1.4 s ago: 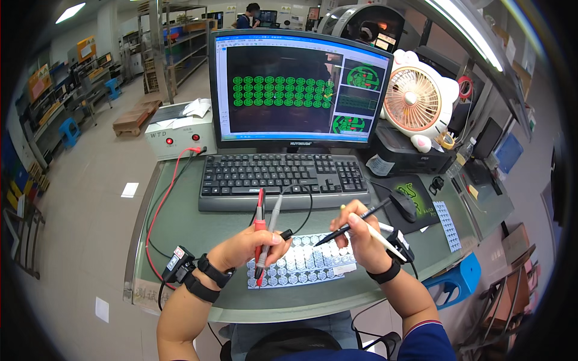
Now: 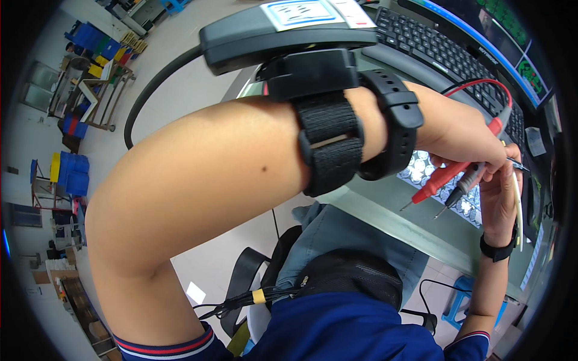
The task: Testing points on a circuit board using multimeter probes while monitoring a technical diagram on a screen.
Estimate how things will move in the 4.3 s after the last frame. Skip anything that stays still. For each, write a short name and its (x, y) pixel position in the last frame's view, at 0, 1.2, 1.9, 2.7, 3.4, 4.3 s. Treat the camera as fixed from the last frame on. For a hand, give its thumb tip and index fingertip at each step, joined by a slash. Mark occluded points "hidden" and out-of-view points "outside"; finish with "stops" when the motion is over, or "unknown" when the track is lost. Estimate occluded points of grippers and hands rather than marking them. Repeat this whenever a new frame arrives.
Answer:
red test probe: (447, 174) (379, 158) (280, 214) (437, 106) (409, 164) (408, 175)
gray test probe: (470, 179) (412, 168) (311, 225) (440, 85) (423, 150) (426, 156)
black marker pen: (517, 164) (512, 169) (502, 161) (480, 142) (487, 147) (487, 147)
white craft knife with yellow collar: (517, 208) hidden hidden (495, 169) (491, 171) (478, 201)
circuit board panel with round cells: (457, 176) (457, 176) (457, 176) (457, 176) (468, 182) (462, 185)
left hand: (489, 168)/(462, 179) (442, 161)/(405, 173) (370, 214)/(302, 234) (444, 63)/(459, 116) (433, 163)/(437, 179) (430, 173)/(436, 185)
right hand: (509, 162)/(500, 145) (528, 164)/(520, 162) (520, 154)/(510, 146) (485, 156)/(494, 149) (460, 172)/(453, 165) (446, 187)/(453, 188)

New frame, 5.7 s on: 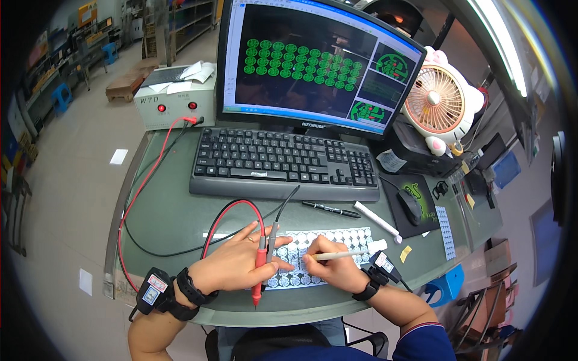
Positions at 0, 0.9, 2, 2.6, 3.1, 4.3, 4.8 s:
red test probe: (259, 273) (288, 278) (215, 197) (208, 199) (221, 200) (233, 201) (231, 198)
gray test probe: (270, 253) (293, 249) (204, 179) (204, 185) (214, 182) (226, 185) (223, 184)
white craft knife with yellow collar: (336, 255) (370, 261) (364, 261) (444, 247) (441, 246) (390, 244) (374, 185)
circuit board panel with round cells: (325, 245) (330, 243) (313, 248) (424, 202) (444, 227) (445, 232) (445, 232)
left hand: (274, 267)/(289, 269) (312, 267)/(330, 269) (208, 173)/(251, 164) (197, 166)/(229, 167) (212, 168)/(239, 179) (238, 180)/(247, 189) (234, 178)/(243, 189)
right hand: (305, 260)/(313, 256) (366, 255)/(362, 249) (351, 276)/(350, 248) (432, 243)/(448, 229) (433, 239)/(446, 231) (378, 219)/(378, 220) (366, 164)/(365, 163)

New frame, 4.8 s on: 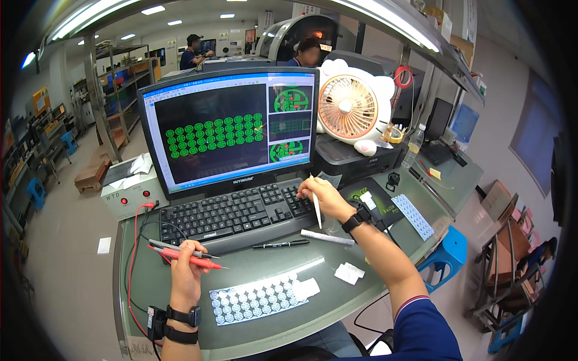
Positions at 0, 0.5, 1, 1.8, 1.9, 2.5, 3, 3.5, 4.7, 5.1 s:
red test probe: (191, 259) (192, 258) (203, 273) (224, 288) stops
gray test probe: (182, 250) (183, 248) (204, 253) (234, 273) stops
white craft knife with yellow collar: (317, 208) (305, 212) (311, 203) (316, 221) (316, 221) (316, 220) (321, 219) (327, 209) (322, 212) (320, 210)
left hand: (188, 243)/(199, 250) (191, 243)/(201, 249) (210, 260)/(215, 272) outside outside outside/(271, 357) outside outside outside/(295, 357) outside/(303, 359)
right hand: (302, 192)/(302, 192) (293, 198)/(294, 199) (306, 189)/(307, 184) (310, 206)/(309, 197) (310, 206)/(309, 197) (311, 204)/(311, 195) (314, 204)/(314, 197) (316, 197)/(313, 189) stops

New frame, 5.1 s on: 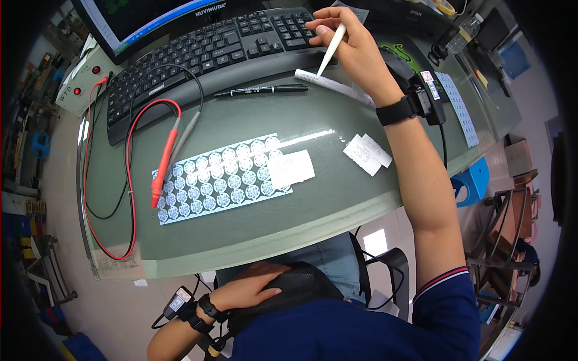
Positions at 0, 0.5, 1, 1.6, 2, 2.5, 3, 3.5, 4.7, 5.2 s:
red test probe: (164, 167) (164, 167) (164, 167) (167, 178) (177, 156) (121, 143) (117, 147) (117, 148) (128, 135) (137, 144)
gray test probe: (182, 143) (182, 143) (182, 143) (182, 143) (188, 141) (119, 111) (103, 120) (103, 119) (119, 112) (126, 122)
white craft knife with yellow collar: (331, 50) (326, 69) (337, 68) (330, 73) (328, 74) (337, 70) (326, 54) (315, 44) (340, 59) (334, 69)
left hand: (281, 292)/(289, 270) (250, 275)/(257, 261) (245, 288)/(248, 271) (177, 145)/(157, 143) (184, 154)/(170, 152) (117, 113)/(131, 111) (110, 115)/(119, 125) (112, 113)/(121, 121) (126, 107)/(141, 114) (134, 116)/(164, 124)
right hand: (318, 28)/(316, 20) (318, 45)/(318, 33) (311, 45)/(311, 40) (316, 44)/(310, 43) (311, 47)/(307, 46) (319, 42)/(316, 39) (309, 31)/(307, 32) (299, 22)/(298, 25) (332, 39)/(333, 31) (324, 49)/(324, 36)

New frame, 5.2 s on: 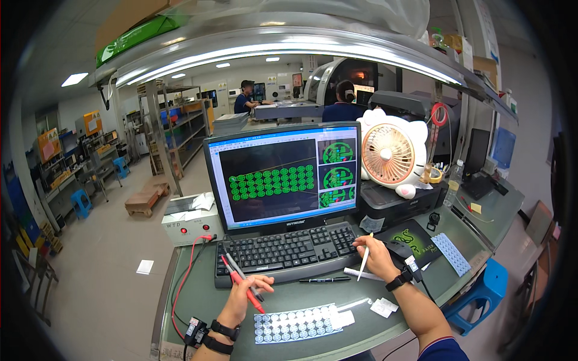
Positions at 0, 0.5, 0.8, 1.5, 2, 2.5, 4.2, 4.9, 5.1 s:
red test probe: (247, 292) (256, 296) (257, 296) (256, 296) (275, 315) (275, 318) (298, 314) stops
gray test probe: (244, 278) (253, 281) (253, 282) (250, 282) (276, 300) (281, 303) (352, 294) stops
white craft knife with yellow collar: (364, 261) (363, 260) (363, 262) (363, 263) (357, 307) (352, 318) (368, 300) stops
left hand: (250, 277)/(269, 287) (260, 283)/(274, 287) (258, 283)/(272, 285) (257, 284)/(272, 285) (286, 303)/(302, 315) (289, 309)/(296, 326) (313, 317)/(309, 314) stops
right hand: (358, 249)/(359, 241) (358, 250)/(357, 242) (358, 250)/(358, 242) (357, 253)/(357, 244) (345, 308)/(343, 296) (335, 319)/(335, 307) (339, 301)/(346, 301) stops

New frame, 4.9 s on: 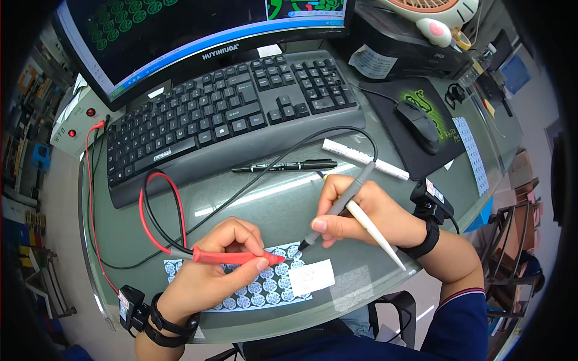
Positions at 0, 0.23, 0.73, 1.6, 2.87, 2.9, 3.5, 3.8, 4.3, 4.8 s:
red test probe: (237, 258) (237, 257) (238, 260) (212, 239) (193, 267) (192, 265) (176, 243) (142, 233) (159, 244) (145, 266)
gray test probe: (340, 205) (340, 204) (340, 203) (192, 217) (185, 235) (184, 233) (173, 214) (135, 211) (150, 223) (134, 237)
white craft knife with yellow collar: (372, 231) (372, 231) (373, 232) (332, 257) (370, 260) (366, 260) (323, 238) (314, 258) (324, 261) (398, 215)
circuit board panel with white label: (240, 281) (240, 281) (240, 281) (240, 281) (291, 181) (292, 180) (259, 262) (266, 259) (264, 266) (269, 264)
left hand: (267, 266)/(259, 254) (267, 263)/(259, 254) (270, 263)/(260, 255) (241, 249)/(243, 235) (192, 243)/(259, 225) (201, 247)/(265, 228) (184, 222)/(210, 243) (141, 203)/(171, 228) (180, 242)/(190, 234) (156, 253)/(175, 272)
right hand: (314, 227)/(328, 222) (314, 227)/(328, 220) (313, 227)/(327, 220) (281, 254)/(274, 230) (334, 235)/(359, 224) (335, 236)/(359, 226) (298, 243)/(295, 225) (298, 280)/(290, 255) (306, 284)/(299, 259) (353, 182)/(351, 172)

